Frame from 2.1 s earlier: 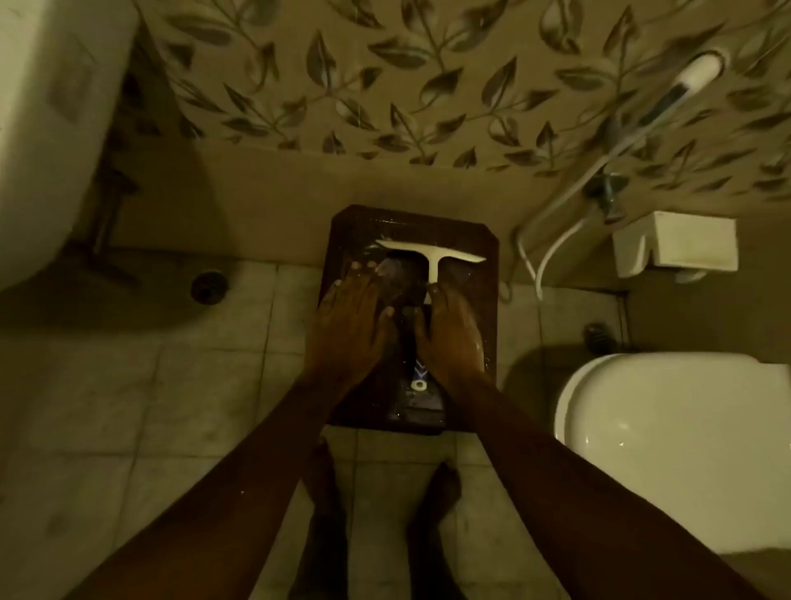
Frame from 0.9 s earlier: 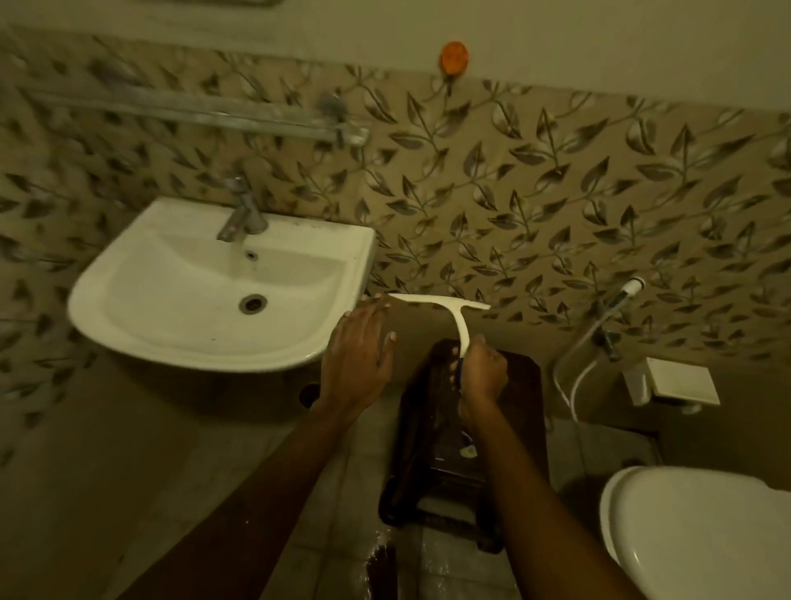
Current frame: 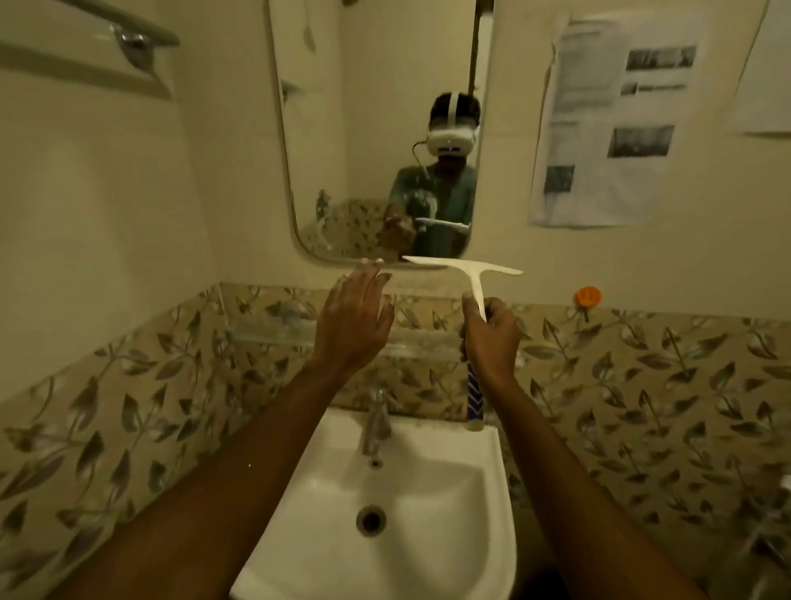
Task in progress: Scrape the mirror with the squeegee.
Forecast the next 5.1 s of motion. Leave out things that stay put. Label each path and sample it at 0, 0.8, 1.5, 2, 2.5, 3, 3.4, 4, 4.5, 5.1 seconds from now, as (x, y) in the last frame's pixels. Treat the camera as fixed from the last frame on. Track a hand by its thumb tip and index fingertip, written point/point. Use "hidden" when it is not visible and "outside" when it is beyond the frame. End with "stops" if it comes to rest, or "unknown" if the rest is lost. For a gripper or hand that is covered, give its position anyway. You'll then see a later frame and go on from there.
white squeegee with blue patterned handle: (478, 303) (481, 14) (470, 17) (481, 15) (484, 84) outside (471, 134) (462, 197) (466, 168) (468, 184)
left hand: (389, 304)/(383, 276) (320, 52)/(300, 46) (270, 24)/(267, 41) (263, 28)/(273, 62) (262, 28)/(276, 65) (262, 36)/(276, 73) (267, 60)/(279, 93) (266, 67)/(282, 96) (270, 85)/(280, 110) (273, 114)/(282, 135)
right hand: (469, 293)/(466, 317) outside/(465, 13) (457, 2)/(452, 33) outside/(470, 18) (467, 68)/(468, 92) outside (461, 116)/(455, 148) (451, 192)/(449, 206) (459, 159)/(451, 184) (462, 170)/(456, 197)

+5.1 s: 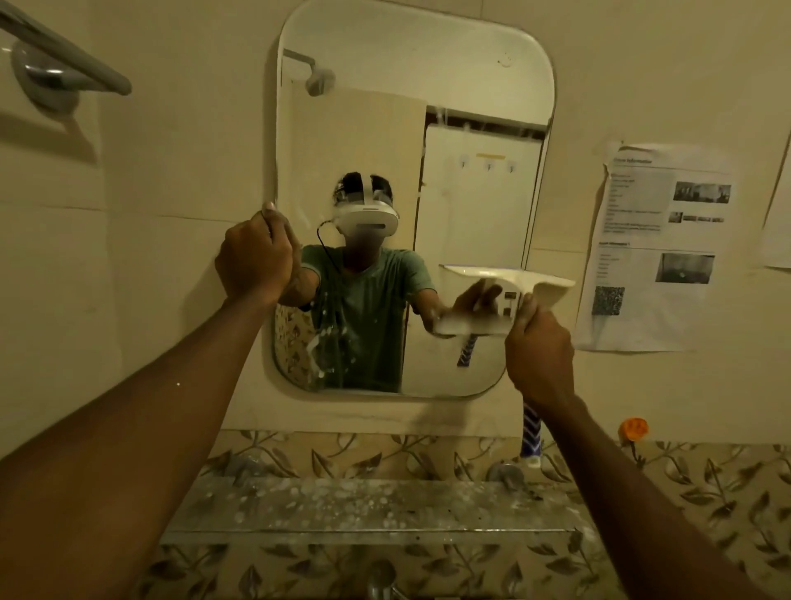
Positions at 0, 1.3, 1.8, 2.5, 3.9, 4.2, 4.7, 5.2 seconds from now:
white squeegee with blue patterned handle: (526, 307) (502, 414) (511, 208) (485, 130) (485, 189) (454, 328) (469, 345) (482, 336)
left hand: (267, 201)/(269, 226) (267, 198)/(269, 225) (257, 167)/(256, 211) (267, 54)/(272, 93) (264, 81)/(266, 119) (266, 107)/(268, 141) (267, 141)/(266, 171) (266, 204)/(269, 234)
right hand: (530, 293)/(513, 323) (505, 405)/(492, 432) (516, 189)/(496, 228) (489, 116)/(464, 159) (485, 180)/(466, 215) (456, 323)/(435, 347) (470, 342)/(453, 365) (482, 330)/(466, 352)

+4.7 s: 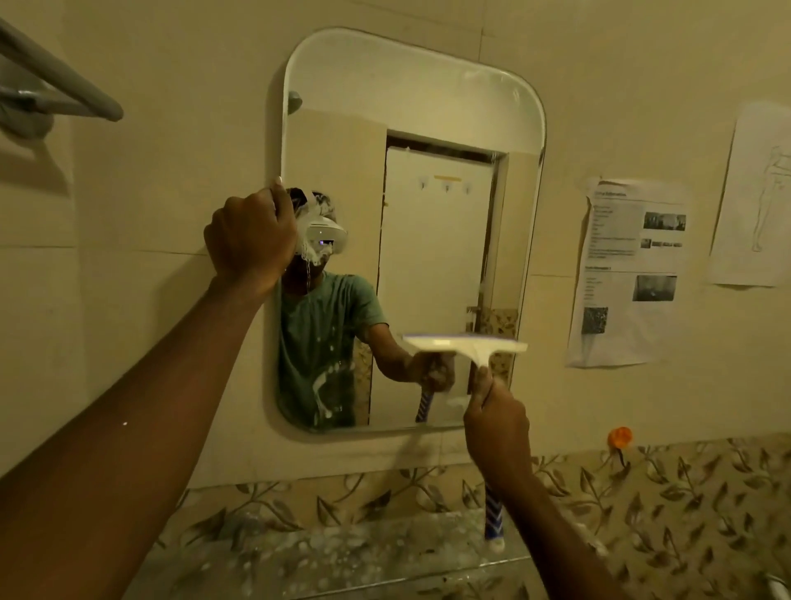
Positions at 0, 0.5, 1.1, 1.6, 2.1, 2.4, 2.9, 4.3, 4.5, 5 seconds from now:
white squeegee with blue patterned handle: (483, 374) (495, 364) (495, 396) (495, 444) (446, 270) (442, 113) (416, 250) (415, 351) (424, 311) (419, 397)
left hand: (277, 174)/(268, 202) (273, 238)/(270, 268) (275, 239)/(271, 267) (275, 240)/(270, 266) (263, 200)/(265, 245) (258, 86)/(273, 141) (267, 92)/(275, 140) (266, 143)/(272, 188) (267, 170)/(273, 212) (267, 228)/(273, 269)
right hand: (485, 370)/(468, 394) (497, 358)/(479, 380) (496, 392)/(481, 413) (497, 441)/(481, 463) (447, 255)/(436, 275) (442, 71)/(431, 102) (405, 242)/(403, 262) (412, 346)/(402, 370) (427, 298)/(411, 328) (417, 393)/(408, 409)

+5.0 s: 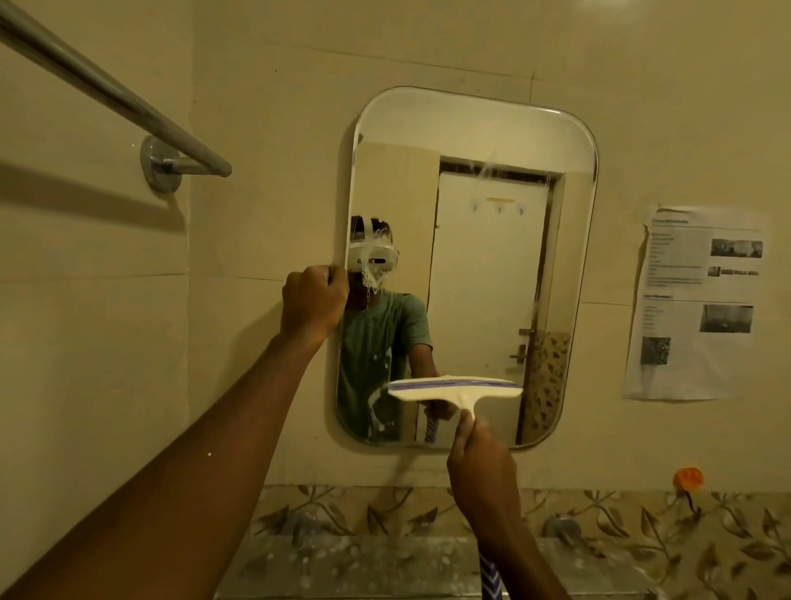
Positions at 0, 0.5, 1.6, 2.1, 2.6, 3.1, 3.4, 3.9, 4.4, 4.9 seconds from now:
white squeegee with blue patterned handle: (467, 417) (483, 400) (481, 402) (481, 420) (477, 458) (455, 159) (437, 161) (419, 274) (409, 421) (413, 372)
left hand: (336, 259)/(339, 294) (337, 264)/(341, 288) (332, 266)/(337, 296) (331, 268)/(333, 294) (336, 260)/(338, 289) (324, 159)/(352, 191) (311, 149)/(352, 192) (338, 172)/(348, 204) (340, 179)/(347, 213) (339, 223)/(344, 254)
right hand: (465, 413)/(456, 428) (475, 402)/(464, 415) (483, 398)/(467, 420) (483, 418)/(467, 429) (480, 455)/(462, 475) (457, 124)/(435, 158) (433, 137)/(427, 160) (416, 261)/(402, 283) (399, 424)/(397, 430) (400, 381)/(398, 389)

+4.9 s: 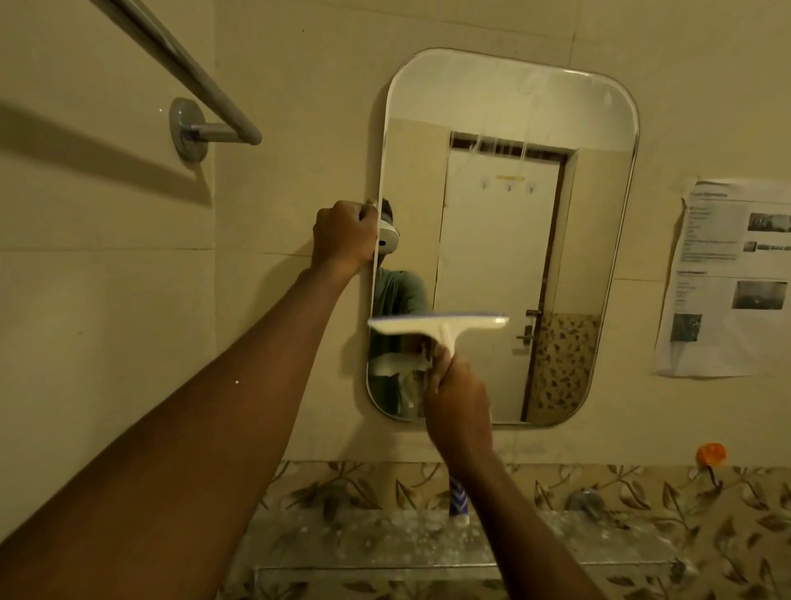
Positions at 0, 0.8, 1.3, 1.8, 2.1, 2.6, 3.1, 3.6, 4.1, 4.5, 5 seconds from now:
white squeegee with blue patterned handle: (447, 349) (430, 440) (445, 391) (439, 453) (434, 470) (461, 470) (414, 438) (478, 425) (452, 411) (574, 397) (441, 356)
left hand: (370, 196)/(374, 229) (371, 247)/(369, 283) (368, 247)/(369, 289) (366, 255)/(369, 297) (367, 269)/(369, 311) (368, 271)/(369, 311) (363, 299)/(367, 332) (361, 307)/(361, 330) (363, 304)/(364, 330) (358, 310)/(361, 332) (357, 309)/(362, 331)
right hand: (434, 358)/(431, 366) (428, 437)/(415, 456) (441, 392)/(433, 403) (432, 452)/(427, 461) (433, 473)/(426, 487) (460, 459)/(451, 482) (407, 438)/(418, 439) (476, 421)/(490, 440) (448, 399)/(464, 424) (578, 382)/(592, 414) (442, 351)/(441, 340)

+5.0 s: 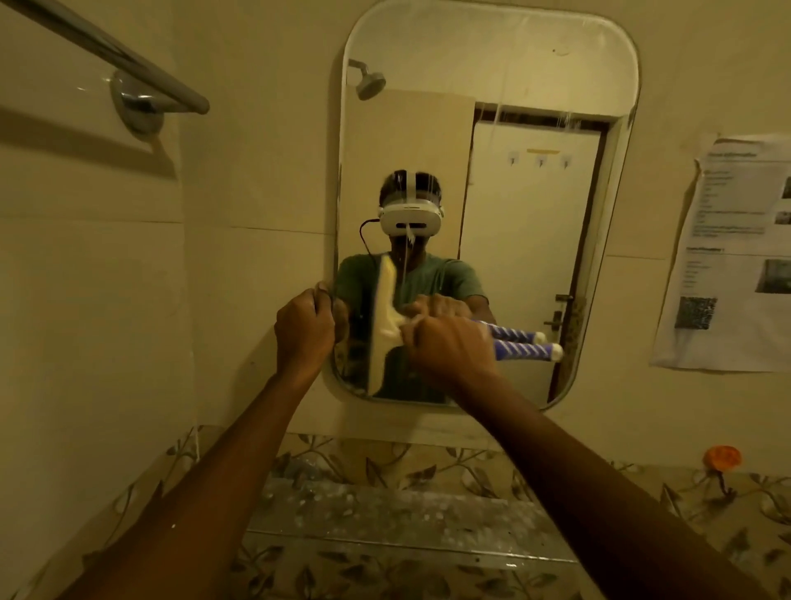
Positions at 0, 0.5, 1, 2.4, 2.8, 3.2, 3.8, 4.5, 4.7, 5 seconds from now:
white squeegee with blue patterned handle: (405, 334) (438, 303) (515, 295) (549, 211) (399, 143) (517, 150) (528, 93) (488, 67) (554, 77) (463, 62)
left hand: (319, 284)/(328, 307) (317, 221)/(332, 261) (321, 210)/(335, 243) (323, 97)/(341, 147) (318, 36)/(343, 88) (324, 39)/(344, 89) (315, 19)/(335, 55) (312, 22)/(341, 61) stops
right hand: (404, 329)/(410, 318) (435, 286)/(444, 291) (511, 288)/(512, 268) (541, 210)/(560, 220) (397, 125)/(416, 150) (518, 154)/(538, 159) (532, 88)/(554, 101) (492, 57)/(511, 77) (558, 92)/(580, 98) (468, 45)/(481, 78)

